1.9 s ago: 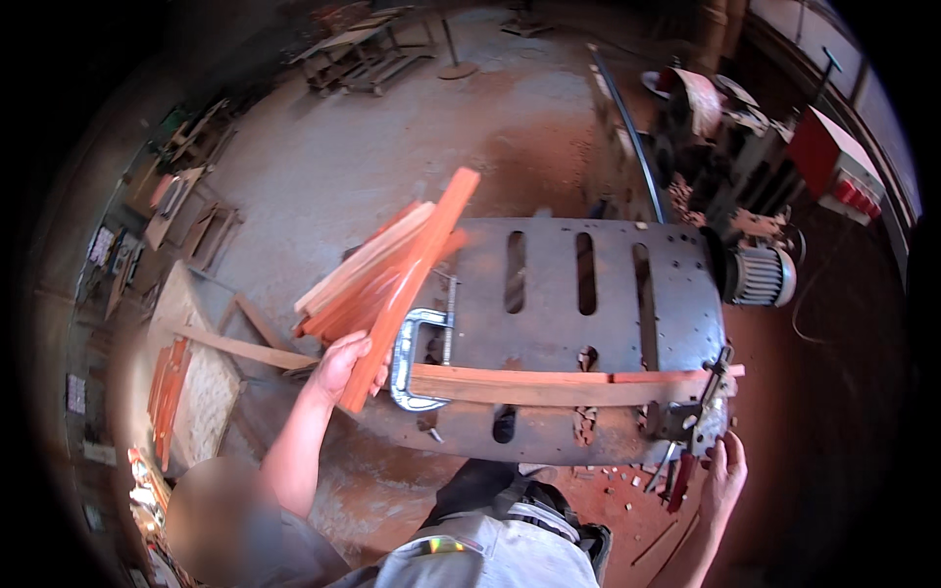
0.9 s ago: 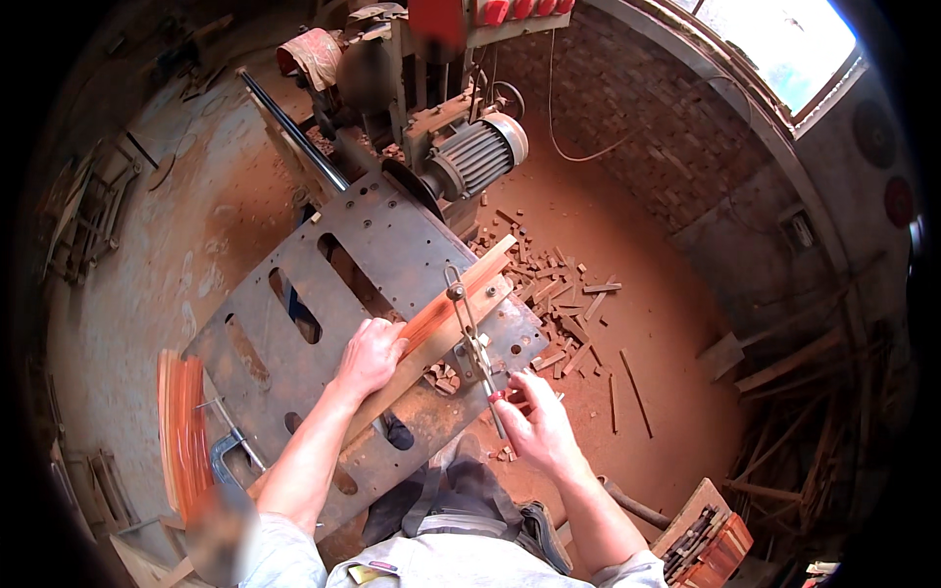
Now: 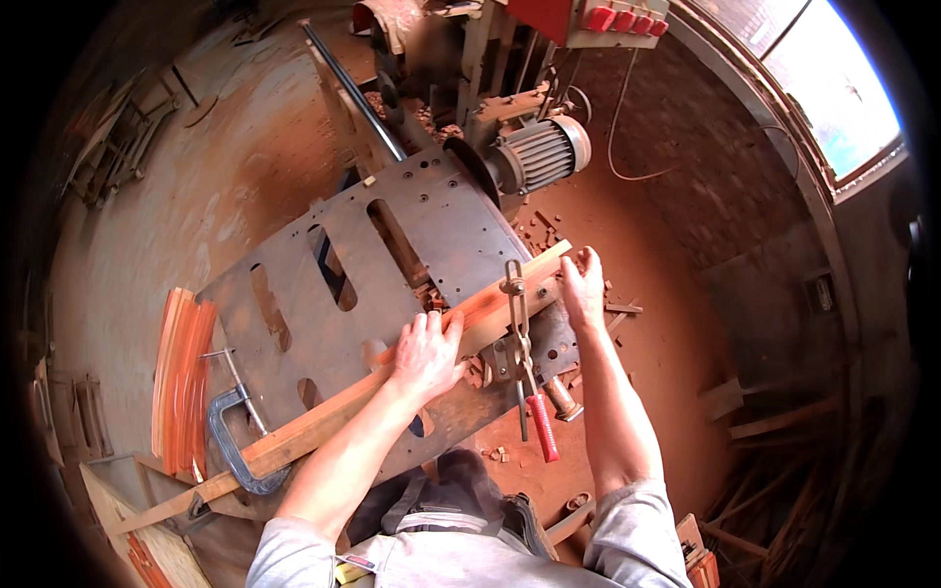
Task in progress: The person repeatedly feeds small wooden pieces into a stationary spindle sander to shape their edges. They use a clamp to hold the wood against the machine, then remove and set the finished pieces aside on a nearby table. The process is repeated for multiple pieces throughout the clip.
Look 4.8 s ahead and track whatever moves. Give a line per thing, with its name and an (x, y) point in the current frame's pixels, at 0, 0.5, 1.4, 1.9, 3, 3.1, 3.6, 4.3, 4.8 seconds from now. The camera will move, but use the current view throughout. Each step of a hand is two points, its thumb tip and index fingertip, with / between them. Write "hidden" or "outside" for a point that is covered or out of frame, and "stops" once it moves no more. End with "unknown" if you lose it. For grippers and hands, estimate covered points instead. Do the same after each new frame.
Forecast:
reddish curved wooden slat: (493, 304) (488, 311) (468, 300) (462, 282) (404, 245) (401, 242) (351, 175) (304, 120) (287, 100)
reddish curved wooden slat: (482, 298) (479, 306) (469, 293) (465, 280) (400, 246) (396, 241) (341, 165) (295, 106) (275, 88)
slotted metal sliding table: (375, 323) (375, 323) (366, 302) (349, 285) (314, 261) (311, 259) (281, 225) (247, 178) (249, 162)
red-handled toggle clamp: (525, 357) (525, 357) (511, 340) (502, 336) (452, 293) (446, 285) (367, 181) (311, 110) (282, 79)
left hand: (462, 365)/(455, 315) (471, 360)/(470, 314) (452, 351)/(449, 311) (444, 340)/(440, 302) (401, 299)/(388, 258) (396, 294)/(384, 254) (339, 216)/(332, 174) (287, 152)/(283, 118) (270, 124)/(266, 97)
right hand: (565, 258)/(583, 248) (567, 261)/(586, 256) (496, 392)/(500, 384) (485, 380)/(488, 372) (450, 336)/(456, 342) (445, 331)/(451, 337) (377, 239)/(389, 254) (308, 163)/(319, 172) (284, 129)/(296, 142)

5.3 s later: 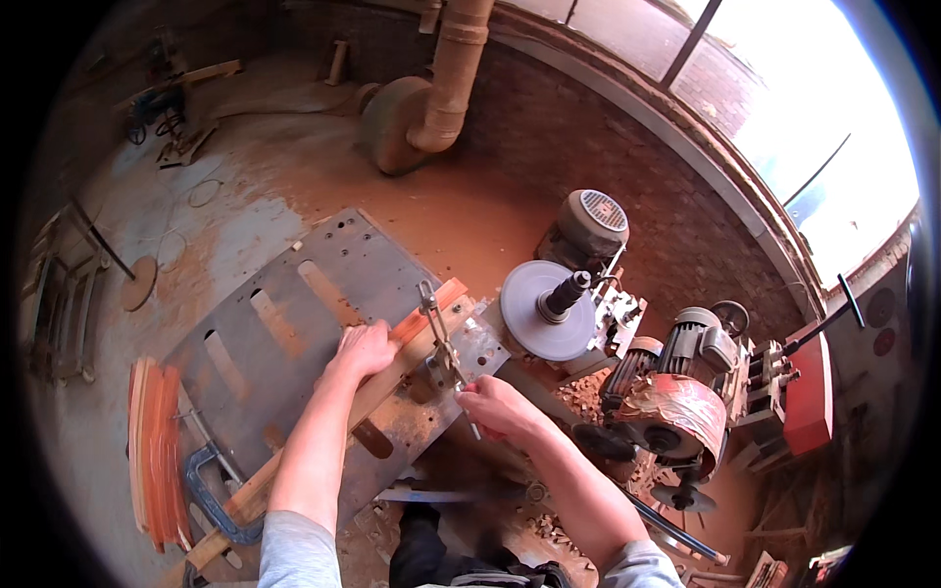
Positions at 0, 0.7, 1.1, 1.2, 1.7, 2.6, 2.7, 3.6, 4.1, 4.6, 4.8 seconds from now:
reddish curved wooden slat: (403, 335) (351, 393) (347, 566) outside outside outside outside outside hidden hidden hidden
reddish curved wooden slat: (397, 329) (337, 379) (333, 580) outside outside outside outside hidden hidden (774, 563) (777, 569)
slotted metal sliding table: (321, 367) (323, 374) (356, 417) (369, 429) (454, 507) (563, 575) (586, 586) hidden hidden outside outside
red-handled toggle clamp: (445, 350) (456, 366) (519, 422) (543, 441) (646, 525) (716, 563) (735, 574) hidden hidden (738, 574) (738, 574)
left hand: (397, 343)/(382, 336) (336, 413)/(338, 391) outside/(336, 568) outside outside outside outside (762, 569)/(761, 554) (749, 570)/(752, 550) (768, 572)/(765, 566) (770, 581)/(768, 576)
right hand: (459, 396)/(466, 403) (462, 399)/(469, 405) (517, 450)/(520, 453) (536, 465)/(539, 469) (630, 539)/(631, 551) (706, 577)/(707, 574) (724, 586)/(725, 576) unknown

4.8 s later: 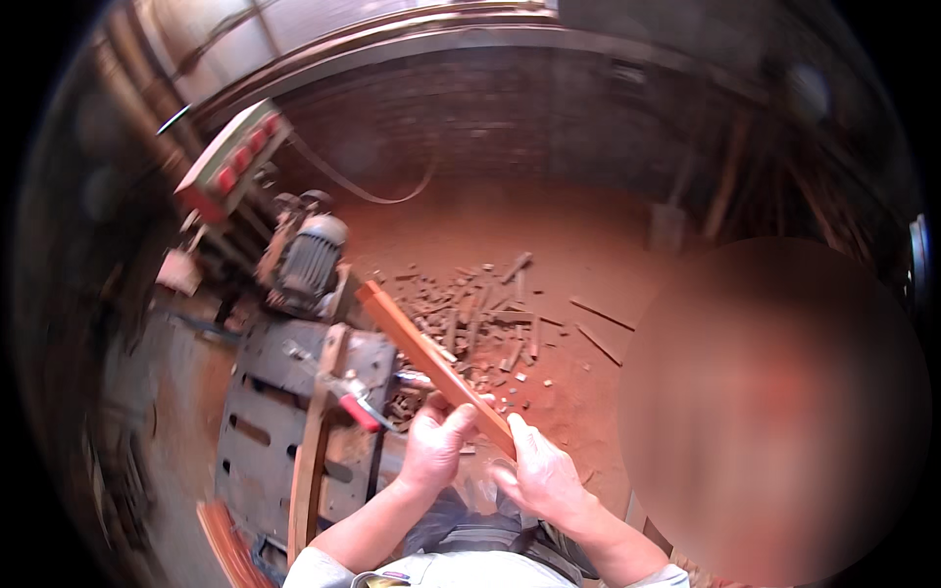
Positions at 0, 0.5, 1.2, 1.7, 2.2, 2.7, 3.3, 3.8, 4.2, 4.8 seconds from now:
reddish curved wooden slat: (438, 370) (295, 456) (326, 385) (333, 383) (335, 381) (325, 380) stops
reddish curved wooden slat: hidden hidden hidden hidden hidden (242, 556) (228, 518) (293, 405) (321, 379) (334, 369)
red-handled toggle clamp: (338, 390) (338, 390) (338, 390) (328, 375) (359, 361) (373, 356) (353, 363) (343, 375) (339, 374) (349, 379)
left hand: (462, 405)/(460, 392) (284, 496)/(278, 487) (326, 391)/(334, 388) (333, 387)/(339, 382) (332, 395)/(336, 392) (257, 577)/(244, 578) (236, 541)/(245, 543) (287, 431)/(293, 436) (315, 394)/(317, 395) (326, 393)/(331, 384)
right hand: (496, 468)/(516, 426) (374, 446)/(355, 407) (383, 412)/(378, 384) (371, 410)/(370, 387) (397, 380)/(399, 372) (398, 350)/(402, 338) (382, 370)/(382, 362) (364, 414)/(372, 384) (359, 419)/(371, 391) (365, 322)/(369, 308)

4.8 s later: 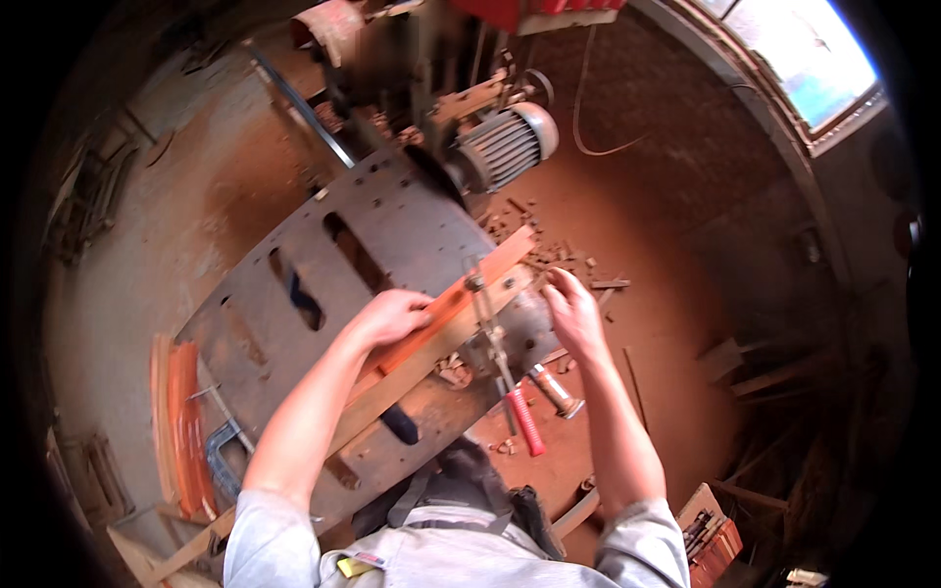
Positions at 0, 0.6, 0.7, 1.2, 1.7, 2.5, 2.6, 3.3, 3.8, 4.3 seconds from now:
reddish curved wooden slat: (448, 316) (448, 316) (448, 316) (459, 303) (444, 316) (436, 297) (435, 296) (421, 289) (406, 280) (348, 247)
reddish curved wooden slat: (456, 297) (446, 304) (448, 302) (454, 296) (441, 307) (428, 283) (427, 283) (411, 275) (397, 265) (341, 233)
slotted metal sliding table: (360, 331) (360, 331) (360, 331) (360, 331) (368, 334) (328, 310) (328, 308) (310, 294) (306, 279) (264, 273)
red-handled toggle clamp: (496, 353) (496, 353) (496, 353) (495, 341) (504, 335) (460, 319) (460, 317) (462, 299) (448, 275) (389, 255)
left hand: (430, 320)/(436, 306) (433, 323)/(432, 308) (435, 322)/(432, 307) (435, 322)/(428, 308) (465, 352)/(440, 311) (432, 340)/(416, 301) (431, 338)/(417, 301) (426, 322)/(409, 288) (415, 307)/(394, 274) (361, 283)/(338, 247)
right hand: (544, 290)/(550, 270) (527, 257)/(535, 237) (526, 258)/(536, 238) (491, 407)/(530, 364) (498, 394)/(504, 401) (467, 385)/(472, 371) (467, 384)/(471, 370) (467, 364)/(469, 357) (456, 344)/(463, 339) (406, 319)/(418, 322)

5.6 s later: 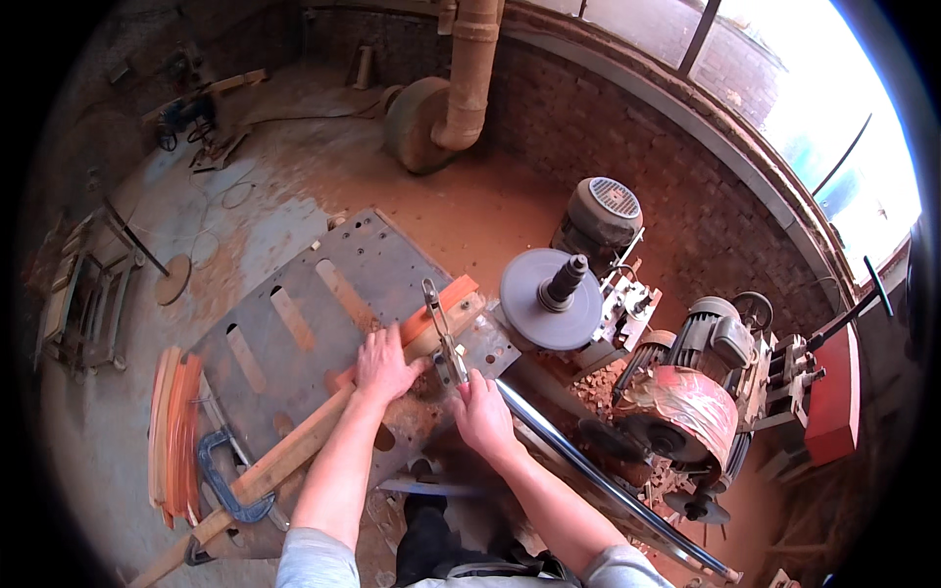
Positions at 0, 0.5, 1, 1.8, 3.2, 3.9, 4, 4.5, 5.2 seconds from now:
reddish curved wooden slat: (413, 329) (405, 326) (334, 367) outside outside hidden hidden hidden hidden
reddish curved wooden slat: (407, 322) (401, 317) (326, 359) outside outside (801, 526) (812, 519) (792, 567) hidden
slotted metal sliding table: (335, 365) (332, 358) (324, 374) (432, 492) outside stops
red-handled toggle clamp: (450, 347) (441, 342) (442, 345) (561, 466) hidden hidden hidden hidden outside
left hand: (419, 356)/(399, 331) (398, 333)/(390, 321) (325, 379)/(327, 358) outside outside (770, 572)/(771, 546) (777, 565)/(776, 545) (785, 565)/(780, 558) unknown
right hand: (455, 398)/(471, 377) (438, 375)/(446, 390) (448, 379)/(461, 402) (594, 517)/(601, 533) outside unknown

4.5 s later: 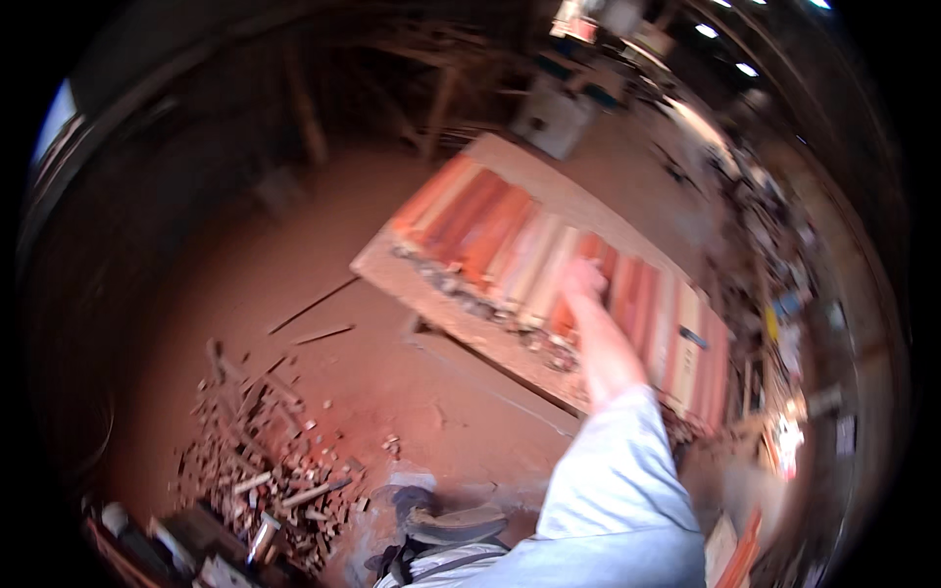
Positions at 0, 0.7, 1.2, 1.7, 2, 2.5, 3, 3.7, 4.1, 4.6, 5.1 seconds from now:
red-handled toggle clamp: hidden outside outside outside outside (229, 575) (226, 572) outside stops
right hand: (573, 270)/(581, 270) outside outside outside outside (228, 571)/(222, 565) (222, 574)/(221, 570) outside outside outside (253, 581)/(239, 571)

